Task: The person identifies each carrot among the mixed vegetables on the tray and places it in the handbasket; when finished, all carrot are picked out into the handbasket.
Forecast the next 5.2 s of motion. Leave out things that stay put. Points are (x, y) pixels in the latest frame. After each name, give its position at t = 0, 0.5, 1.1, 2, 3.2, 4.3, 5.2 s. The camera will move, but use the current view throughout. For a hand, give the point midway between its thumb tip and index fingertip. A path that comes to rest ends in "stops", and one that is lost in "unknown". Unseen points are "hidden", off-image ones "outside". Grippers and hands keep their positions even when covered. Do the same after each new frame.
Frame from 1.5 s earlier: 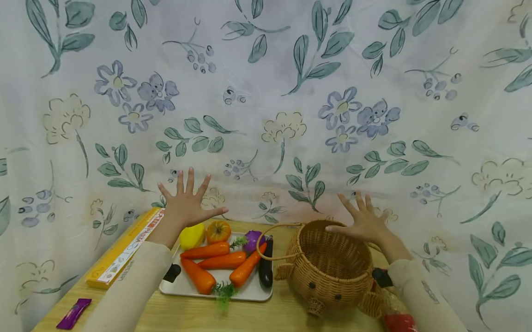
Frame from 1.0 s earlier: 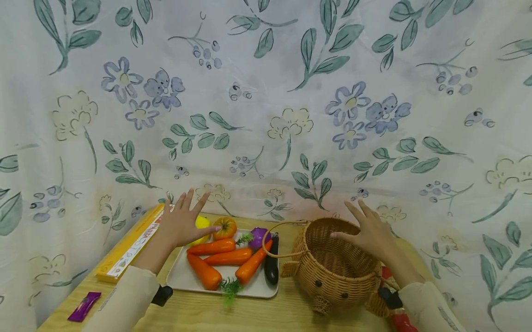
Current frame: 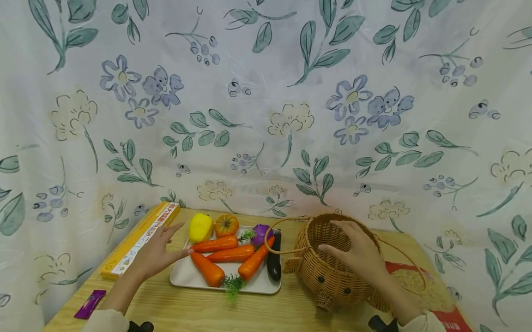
left hand: (182, 236) (178, 252) (176, 263) stops
right hand: (320, 233) (303, 245) (283, 263) (249, 277) (240, 266) (243, 268) (250, 279)

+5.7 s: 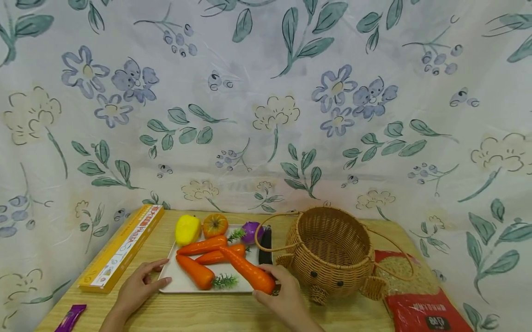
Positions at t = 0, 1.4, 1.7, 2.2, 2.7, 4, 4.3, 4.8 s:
orange carrot with green leaves: (249, 271) (282, 249) (297, 241) (318, 227) (325, 220) (323, 224) (322, 226) (320, 230)
right hand: (248, 280) (284, 257) (299, 247) (320, 232) (331, 225) (327, 228) (327, 229) (323, 232)

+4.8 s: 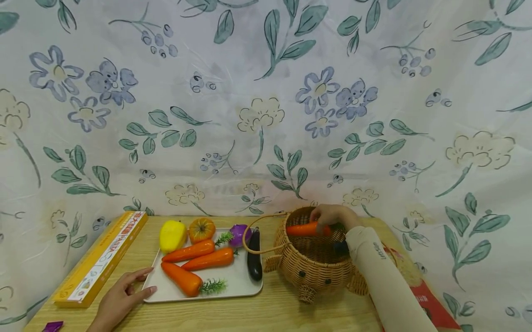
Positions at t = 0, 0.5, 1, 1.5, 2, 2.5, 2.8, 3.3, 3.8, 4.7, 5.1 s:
orange carrot with green leaves: (308, 230) (306, 232) (307, 235) (308, 239) (310, 242) (310, 245) stops
right hand: (310, 231) (309, 234) (310, 237) (311, 242) (313, 244) (312, 244) (307, 238) (299, 217) (283, 217) (239, 243) (218, 263)

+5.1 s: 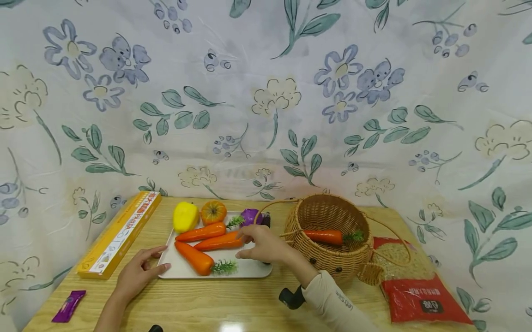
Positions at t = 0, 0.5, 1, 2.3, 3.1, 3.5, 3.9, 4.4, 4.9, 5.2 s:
orange carrot with green leaves: (194, 258) (194, 258) (194, 258) (193, 256) (195, 258) (202, 254) (208, 248) (231, 224) (284, 197) (311, 195)
right hand: (229, 248) (213, 261) (199, 262) (193, 263) (194, 262) (202, 259) (214, 253) (237, 228) (289, 202) (316, 198)

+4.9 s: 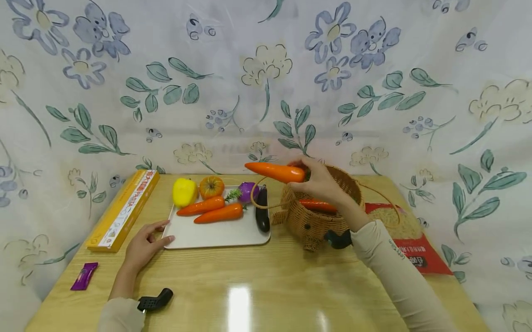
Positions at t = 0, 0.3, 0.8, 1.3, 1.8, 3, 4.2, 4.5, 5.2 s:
orange carrot with green leaves: (278, 172) (304, 168) (328, 173) (323, 183) (316, 184) (316, 190) (316, 199) stops
right hand: (282, 176) (309, 171) (334, 176) (325, 183) (316, 183) (316, 190) (319, 192) (319, 191) (278, 176)

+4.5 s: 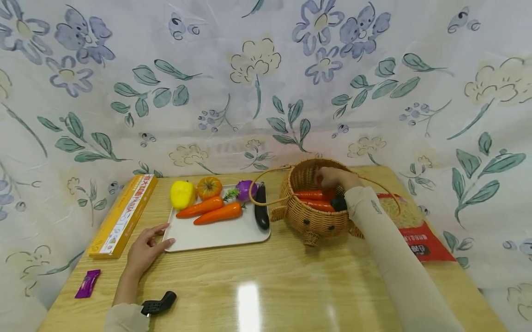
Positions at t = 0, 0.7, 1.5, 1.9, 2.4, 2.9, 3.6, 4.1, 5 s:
orange carrot: (219, 214) (219, 214) (219, 214) (215, 215) (217, 218) (215, 218) (209, 217) (206, 212) (226, 195)
right hand: (316, 186) (272, 174) (218, 213) (217, 212) (220, 219) (218, 221) (209, 219) (208, 215) (228, 198)

